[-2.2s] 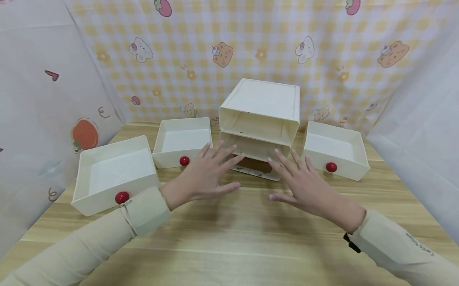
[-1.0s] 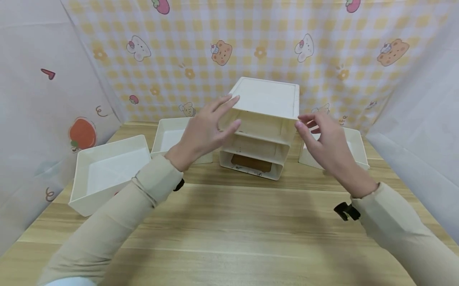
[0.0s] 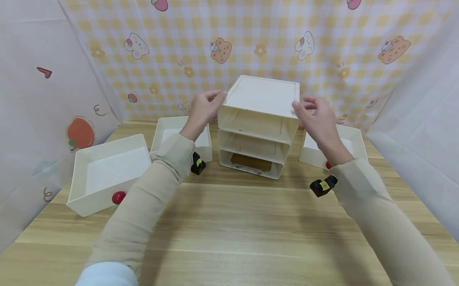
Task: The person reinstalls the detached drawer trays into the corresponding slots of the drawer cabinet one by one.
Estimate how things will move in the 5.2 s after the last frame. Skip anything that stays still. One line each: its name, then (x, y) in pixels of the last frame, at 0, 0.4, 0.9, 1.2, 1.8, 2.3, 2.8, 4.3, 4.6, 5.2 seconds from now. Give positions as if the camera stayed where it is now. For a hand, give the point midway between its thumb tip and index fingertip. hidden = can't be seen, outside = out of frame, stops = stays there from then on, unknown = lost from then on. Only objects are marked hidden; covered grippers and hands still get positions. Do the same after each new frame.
left hand: (223, 91) (225, 94) (226, 95) (225, 98) (223, 101) (222, 102) (222, 101) (195, 103) (171, 107) (112, 121)

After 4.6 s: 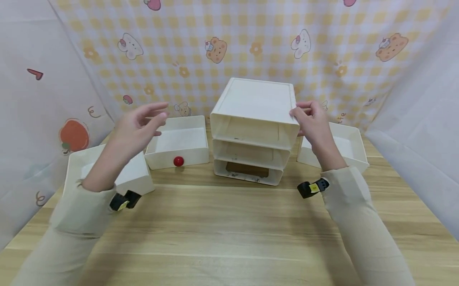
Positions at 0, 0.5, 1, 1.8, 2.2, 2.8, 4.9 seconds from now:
left hand: (163, 108) (103, 123) (66, 143) (58, 173) (59, 178) (59, 182) unknown

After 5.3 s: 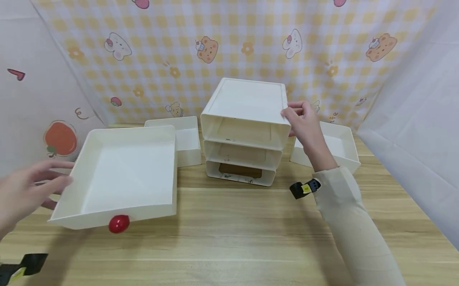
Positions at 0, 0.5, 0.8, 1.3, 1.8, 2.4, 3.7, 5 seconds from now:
cream drawer tray with red knob: (123, 176) (146, 190) (159, 196) (182, 201) (209, 205) (229, 211) (234, 209) (236, 194)
left hand: (70, 174) (98, 186) (111, 189) (138, 190) (165, 193) (186, 199) (194, 195) (198, 180)

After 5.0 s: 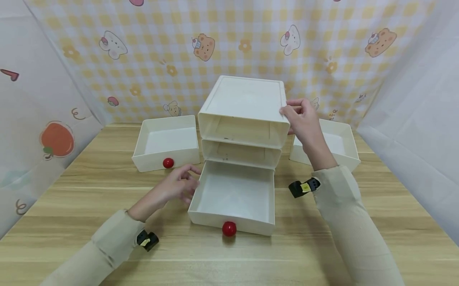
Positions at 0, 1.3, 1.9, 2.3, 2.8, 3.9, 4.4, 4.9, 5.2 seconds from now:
left hand: (196, 179) (198, 173) (198, 173) (199, 170) (200, 168) (210, 182) (220, 199) stops

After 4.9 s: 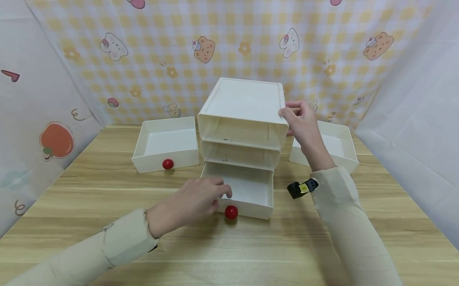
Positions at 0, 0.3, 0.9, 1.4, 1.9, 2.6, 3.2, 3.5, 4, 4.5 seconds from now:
cream drawer tray with red knob: (235, 186) (235, 186) (236, 185) (236, 182) (236, 180) (236, 180) (236, 180) (236, 178) stops
left hand: (219, 200) (218, 200) (220, 197) (221, 189) (221, 183) (228, 191) (230, 205) (230, 204) (232, 200) (233, 194)

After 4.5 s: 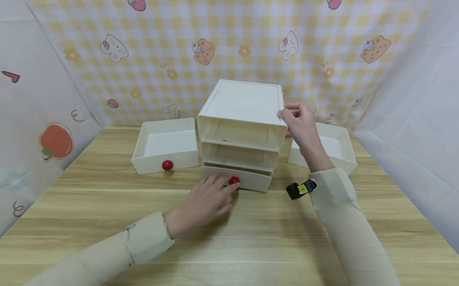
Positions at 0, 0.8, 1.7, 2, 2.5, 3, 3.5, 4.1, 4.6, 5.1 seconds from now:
left hand: (233, 195) (233, 192) (233, 191) (233, 191) (222, 185) (197, 168) (164, 147) (137, 137) (132, 142) (133, 146)

